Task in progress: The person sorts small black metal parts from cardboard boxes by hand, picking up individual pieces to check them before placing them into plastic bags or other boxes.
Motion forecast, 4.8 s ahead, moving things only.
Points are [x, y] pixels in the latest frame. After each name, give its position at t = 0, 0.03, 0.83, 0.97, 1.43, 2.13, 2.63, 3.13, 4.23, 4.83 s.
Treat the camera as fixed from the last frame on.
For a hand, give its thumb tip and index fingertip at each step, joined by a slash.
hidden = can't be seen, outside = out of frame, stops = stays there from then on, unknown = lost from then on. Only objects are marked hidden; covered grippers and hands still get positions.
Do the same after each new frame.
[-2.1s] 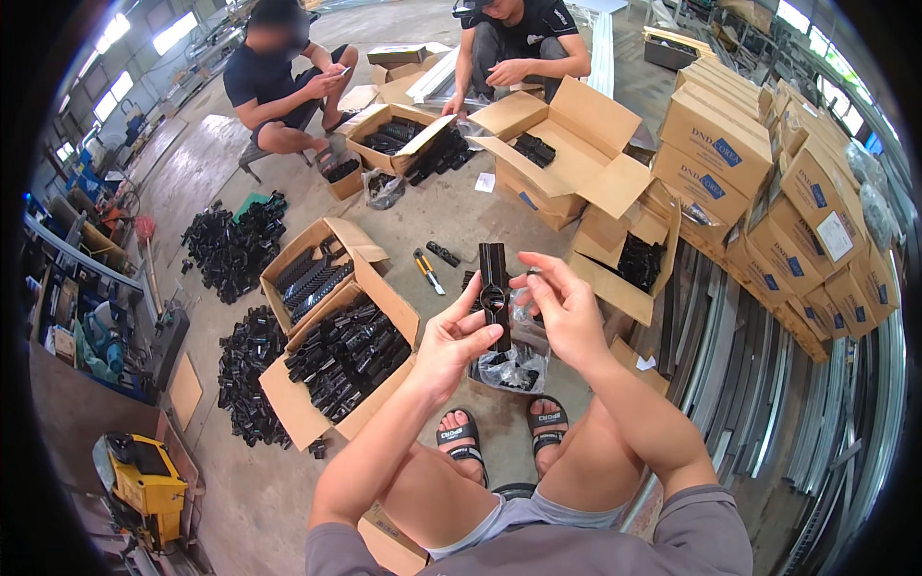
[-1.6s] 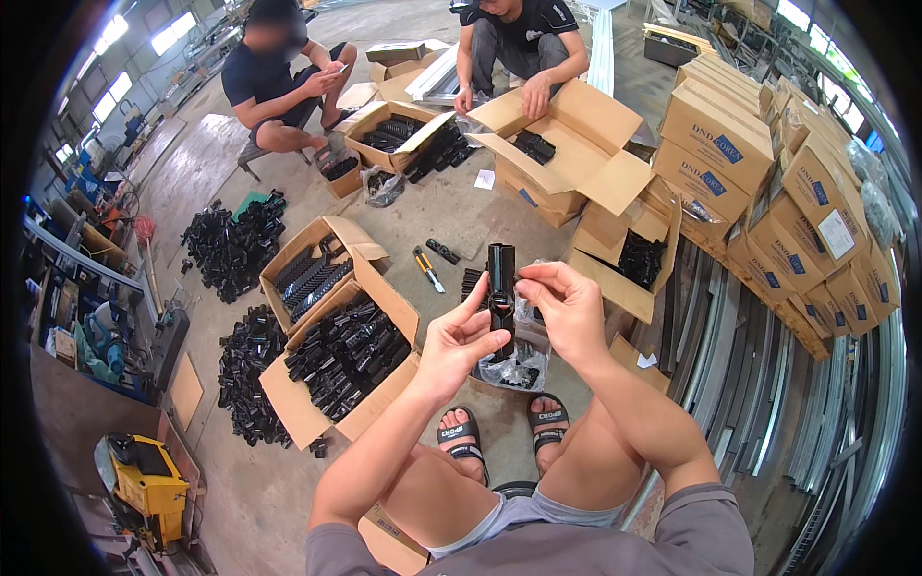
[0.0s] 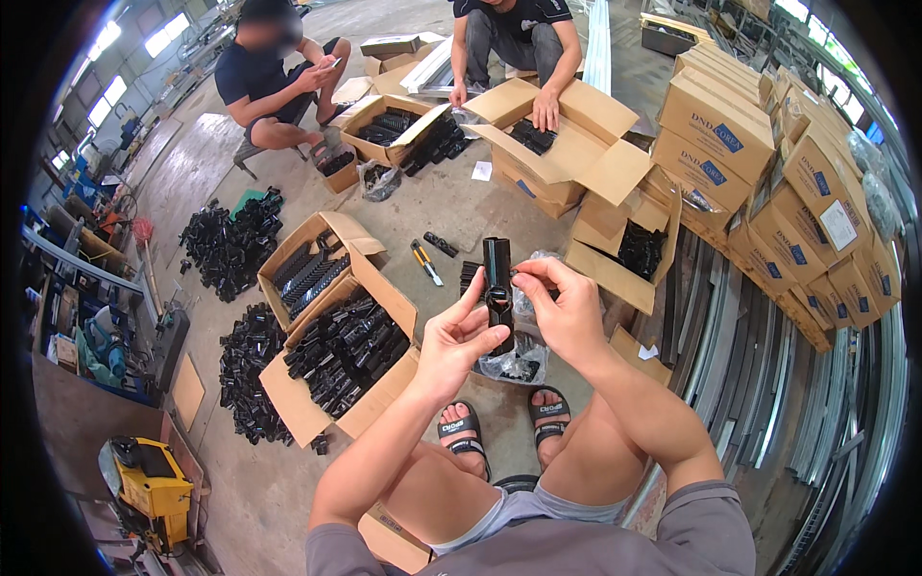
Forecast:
right hand: [520, 277]/[522, 271] [520, 277]/[522, 271] [522, 273]/[526, 274] [525, 271]/[528, 275] [523, 274]/[524, 284] [525, 280]/[526, 279] [522, 282]/[521, 271] [522, 281]/[523, 278] [525, 275]/[529, 293] [524, 285]/[530, 283]

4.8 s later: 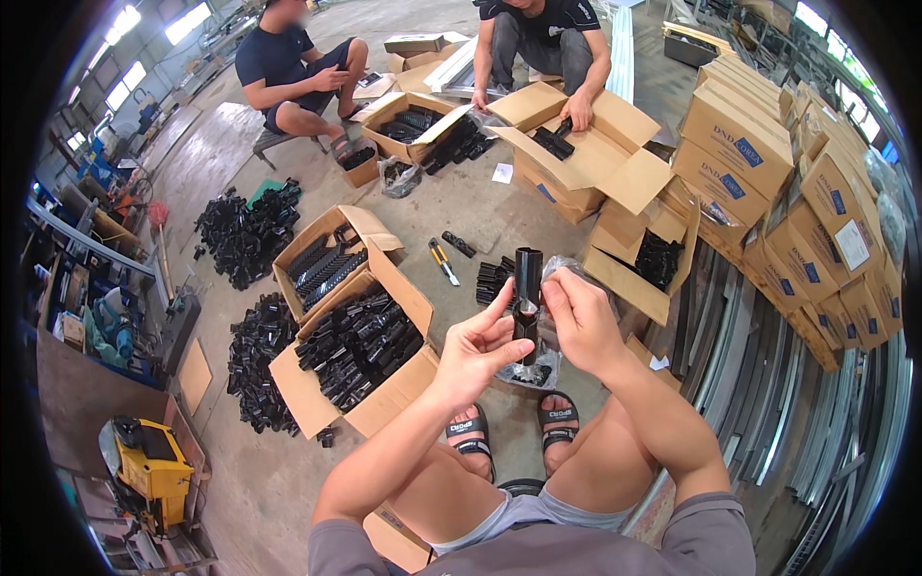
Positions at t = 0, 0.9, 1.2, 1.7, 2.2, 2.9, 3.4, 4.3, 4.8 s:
black metal pipe joint: [527, 304] [528, 300] [513, 286] [496, 300] [524, 310] [528, 314] [516, 308] [506, 332] [510, 330]
left hand: [530, 346]/[508, 278] [499, 325]/[517, 281] [501, 300]/[515, 295] [503, 314]/[509, 286] [524, 350]/[520, 318] [527, 355]/[526, 318] [511, 342]/[506, 303] [485, 356]/[497, 317] [490, 356]/[502, 307]
right hand: [545, 289]/[550, 287] [539, 292]/[541, 288] [527, 302]/[535, 279] [533, 291]/[535, 272] [524, 308]/[522, 296] [529, 316]/[529, 304] [535, 291]/[523, 282] [591, 312]/[593, 311] [535, 317]/[533, 310]

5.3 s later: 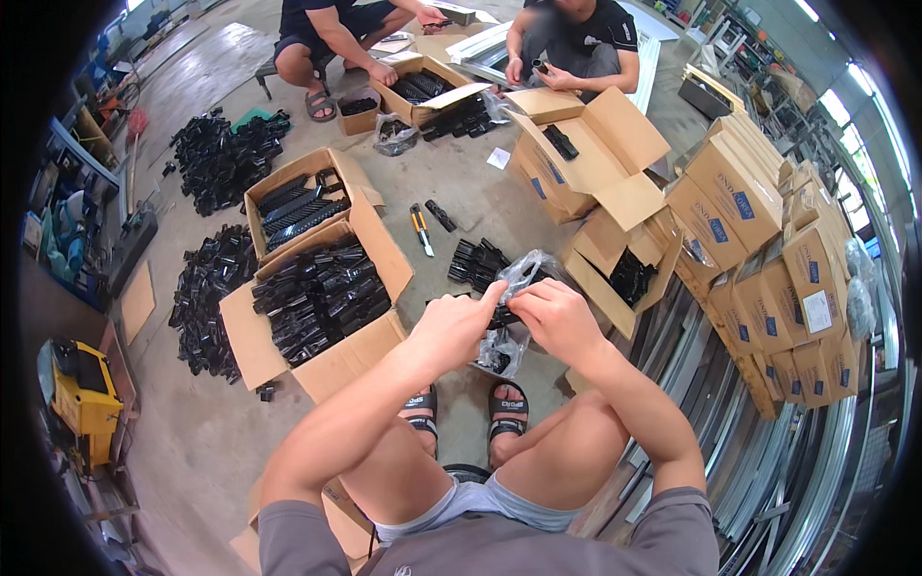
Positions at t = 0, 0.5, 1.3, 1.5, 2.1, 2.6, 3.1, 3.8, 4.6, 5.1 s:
black metal pipe joint: [501, 312] [505, 291] [526, 294] [528, 295] [495, 289] [465, 284] [470, 286] [494, 275] [511, 269] [513, 265]
left hand: [479, 334]/[497, 282] [487, 324]/[501, 282] [514, 329]/[519, 279] [512, 332]/[518, 279] [489, 319]/[486, 265] [463, 314]/[452, 265] [465, 314]/[459, 270] [490, 300]/[486, 255] [505, 300]/[495, 245] [514, 302]/[499, 243]
right hand: [521, 313]/[516, 307] [548, 272]/[547, 256] [551, 272]/[547, 264] [555, 273]/[549, 265] [530, 307]/[531, 311] [487, 368]/[481, 363] [460, 346]/[454, 339] [511, 333]/[503, 336] [541, 255]/[539, 236] [544, 250]/[531, 239]

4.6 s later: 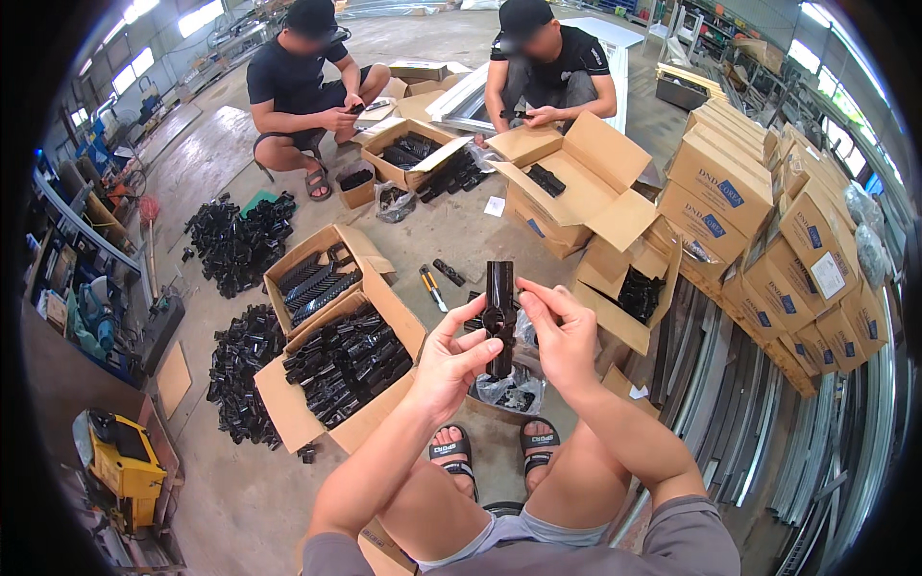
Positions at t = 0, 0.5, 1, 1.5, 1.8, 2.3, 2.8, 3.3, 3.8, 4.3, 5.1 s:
right hand: [522, 300]/[519, 283] [526, 295]/[515, 287] [525, 296]/[518, 287] [529, 303]/[532, 309] [531, 313]/[535, 315] [537, 319]/[541, 314] [536, 316]/[538, 324] [539, 318]/[537, 333] [540, 321]/[536, 342] [535, 314]/[535, 315] [538, 314]/[540, 319]

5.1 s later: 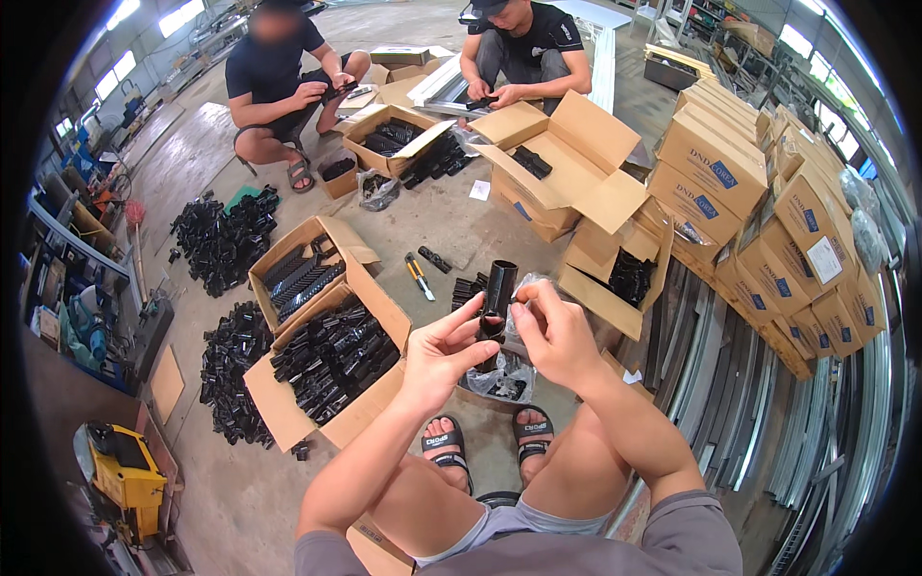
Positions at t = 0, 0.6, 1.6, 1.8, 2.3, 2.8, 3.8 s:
black metal pipe joint: [494, 310] [288, 357] hidden hidden hidden hidden hidden
black metal joint half: hidden [454, 341] [454, 341] [454, 341] hidden hidden [508, 317]
left hand: [492, 349]/[481, 294] [301, 385]/[297, 355] [440, 364]/[445, 350] [449, 348]/[449, 338] [449, 334]/[449, 323] [457, 311]/[457, 307] [487, 309]/[479, 312]
right hand: [519, 305]/[522, 309] [546, 304]/[539, 300] [559, 296]/[542, 311] [586, 303]/[572, 313] [574, 307]/[564, 308] [584, 309]/[572, 309] [501, 324]/[499, 326]

